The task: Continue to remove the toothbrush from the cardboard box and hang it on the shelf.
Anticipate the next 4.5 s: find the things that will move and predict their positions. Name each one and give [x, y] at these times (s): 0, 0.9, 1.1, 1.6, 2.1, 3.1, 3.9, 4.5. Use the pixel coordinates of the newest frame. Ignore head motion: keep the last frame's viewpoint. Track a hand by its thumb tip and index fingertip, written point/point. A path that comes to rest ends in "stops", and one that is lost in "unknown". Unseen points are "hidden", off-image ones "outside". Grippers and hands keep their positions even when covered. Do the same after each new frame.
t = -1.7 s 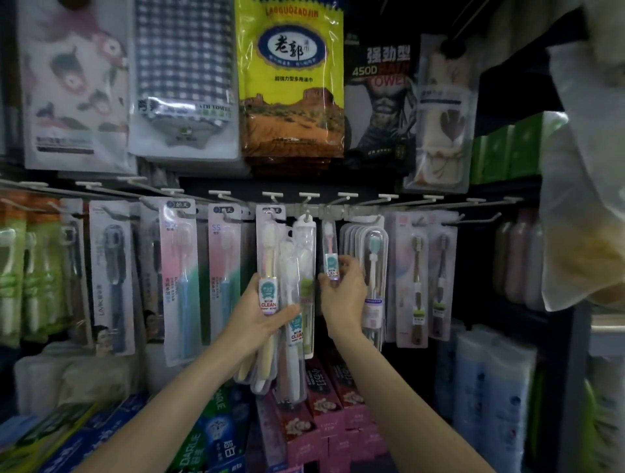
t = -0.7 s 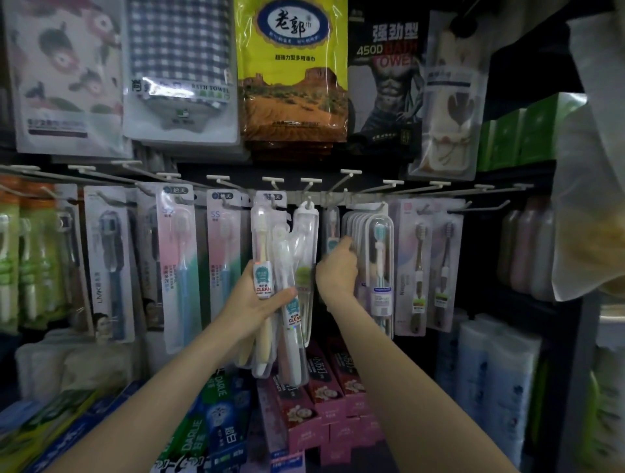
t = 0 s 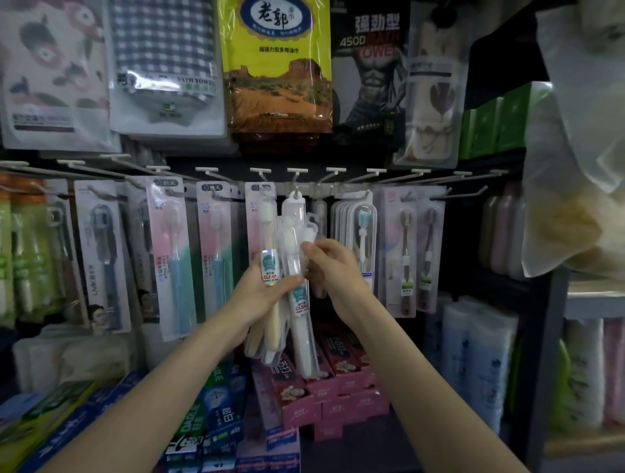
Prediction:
bunch of clear-wrapped toothbrushes: [275, 285] [264, 254] [279, 260] [291, 261] [266, 274] [262, 276] [281, 276] [275, 281]
clear-wrapped white toothbrush: [307, 256] [376, 250] [376, 273] [341, 289] [331, 260] [331, 231] [322, 244] hidden
clear-wrapped white toothbrush: [300, 300] [292, 244] [299, 272] [292, 281] [285, 290] [280, 290] [313, 286] [341, 258]
clear-wrapped pink toothbrush: hidden hidden hidden hidden hidden hidden [298, 310] [286, 304]
left hand: [302, 273]/[294, 252] [281, 225]/[281, 228] [306, 250]/[298, 242] [314, 270]/[293, 226] [296, 265]/[261, 218] [291, 269]/[268, 224] [313, 260]/[288, 236] [301, 271]/[279, 233]
right hand: [303, 242]/[300, 247] [419, 222]/[396, 217] [393, 227]/[382, 225] [330, 258]/[339, 246] [323, 232]/[330, 216] [326, 230]/[336, 208] [306, 262]/[304, 257] [339, 260]/[345, 236]

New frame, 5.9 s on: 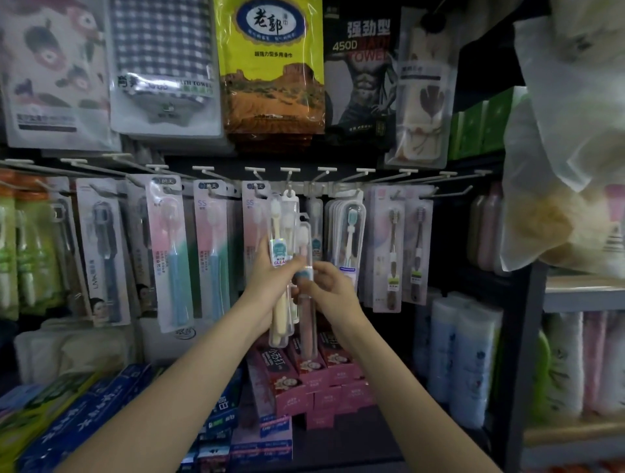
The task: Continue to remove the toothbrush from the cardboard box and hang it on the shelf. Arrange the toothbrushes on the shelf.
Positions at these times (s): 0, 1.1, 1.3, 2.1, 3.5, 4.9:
bunch of clear-wrapped toothbrushes: [281, 271] [260, 271] [261, 268] [287, 274] [260, 280] hidden
clear-wrapped pink toothbrush: [306, 288] [328, 245] [326, 252] hidden hidden hidden
clear-wrapped cream toothbrush: hidden hidden hidden [308, 276] [322, 255] hidden
left hand: [305, 253]/[287, 230] [282, 265]/[273, 228] [284, 261]/[268, 224] [312, 272]/[296, 229] [269, 251]/[277, 245] [293, 288]/[304, 265]
right hand: [299, 282]/[298, 270] [327, 235]/[335, 218] [328, 238]/[335, 221] [314, 248]/[312, 249] [327, 245]/[335, 230] [319, 276]/[334, 241]

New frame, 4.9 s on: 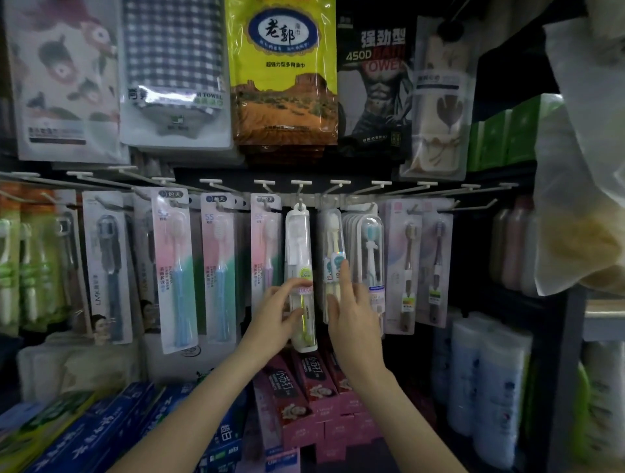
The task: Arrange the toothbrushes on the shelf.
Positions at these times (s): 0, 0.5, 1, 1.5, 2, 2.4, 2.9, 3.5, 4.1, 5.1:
pink carded blue toothbrush: [176, 270] [176, 270] [176, 270] [176, 270] [181, 261] [177, 258] [169, 265] [176, 267] [158, 266] [175, 264]
pink carded blue toothbrush: [219, 267] [219, 267] [219, 267] [219, 267] [219, 267] [219, 267] [228, 264] [236, 267] [206, 263] [215, 264]
left hand: [303, 307]/[316, 284] [283, 307]/[304, 289] [341, 297]/[351, 264] [199, 300]/[188, 255] [208, 276]/[153, 231] [197, 279]/[151, 227] [186, 282]/[149, 224] [193, 277]/[163, 236] [177, 270]/[168, 235] [184, 281]/[156, 235]
right hand: [331, 295]/[347, 258] [353, 300]/[356, 286] [360, 307]/[373, 246] [248, 286]/[277, 250] [250, 270]/[279, 260] [221, 266]/[252, 239] [205, 282]/[253, 249] [218, 282]/[250, 259] [177, 276]/[202, 255] [218, 279]/[246, 244]

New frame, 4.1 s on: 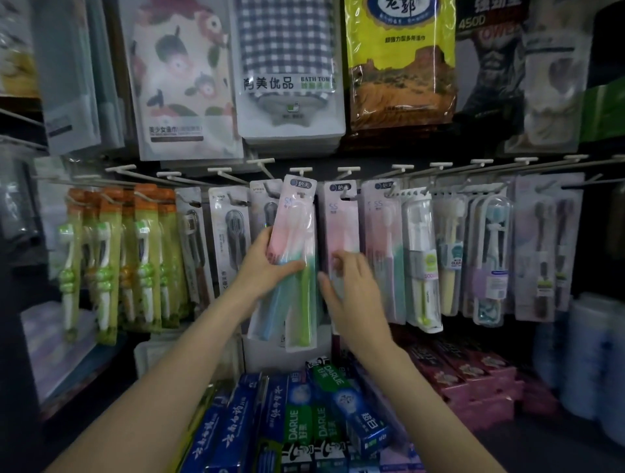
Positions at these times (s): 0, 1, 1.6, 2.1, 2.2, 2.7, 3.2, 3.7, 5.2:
pink carded blue toothbrush: [284, 258] [307, 256] [309, 251] [298, 261] [293, 260] [325, 247] [312, 262] [304, 261] [304, 261]
yellow-orange toothbrush pack: [109, 265] [109, 265] [109, 265] [109, 265] [109, 265] [109, 265] [109, 265] [109, 265] [115, 251]
left hand: [307, 262]/[288, 228] [317, 273]/[284, 228] [329, 274]/[286, 235] [270, 290]/[243, 247] [241, 294]/[214, 249] [239, 285]/[203, 240] [219, 295]/[208, 255] [164, 287]/[174, 260] [137, 252]/[119, 233]
right hand: [319, 268]/[335, 246] [346, 269]/[368, 233] [357, 277]/[361, 232] [323, 269]/[330, 233] [277, 277]/[277, 237] [267, 277]/[298, 240] [247, 284]/[259, 246] [197, 264]/[212, 229] [182, 282]/[181, 260]

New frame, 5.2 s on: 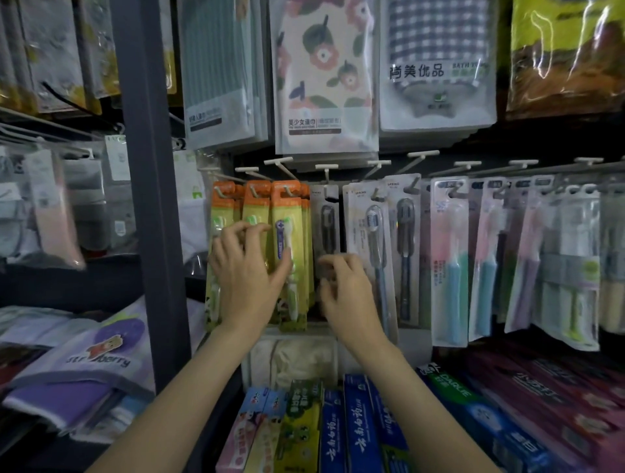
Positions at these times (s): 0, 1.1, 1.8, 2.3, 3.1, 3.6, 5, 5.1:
yellow-orange toothbrush pack: [289, 255] [313, 241] [312, 241] [303, 246] [306, 247] [300, 248] [312, 239] [311, 239]
yellow-orange toothbrush pack: [256, 244] [262, 247] [255, 241] [261, 244] [261, 248] [243, 244] stops
left hand: [286, 245]/[264, 226] [285, 264]/[248, 216] [262, 265]/[247, 205] [281, 264]/[242, 210] [271, 260]/[246, 205] [240, 260]/[231, 195] [238, 266]/[229, 207] [238, 267]/[231, 208]
right hand: [322, 278]/[318, 255] [321, 269]/[326, 245] [318, 268]/[321, 247] [299, 274]/[308, 256] [303, 277]/[318, 247] [297, 285]/[324, 246] [280, 273]/[281, 239] [277, 270]/[276, 241]

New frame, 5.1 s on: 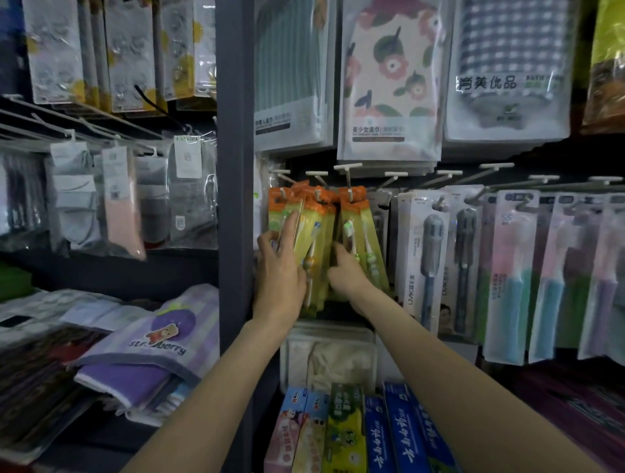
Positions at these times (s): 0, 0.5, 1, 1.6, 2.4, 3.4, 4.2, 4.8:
light blue toothbrush pack: hidden hidden hidden hidden hidden hidden [313, 272] [330, 291]
left hand: [296, 267]/[295, 210] [305, 270]/[296, 215] [287, 268]/[293, 214] [297, 266]/[293, 213] [308, 276]/[300, 221] [285, 277]/[296, 221] [308, 275]/[295, 220] [311, 273]/[292, 220]
right hand: [328, 273]/[326, 244] [334, 275]/[312, 249] [332, 277]/[326, 252] [344, 291]/[325, 256] [327, 293]/[314, 254] [348, 284]/[345, 247] [308, 273]/[314, 258] [327, 284]/[320, 279]

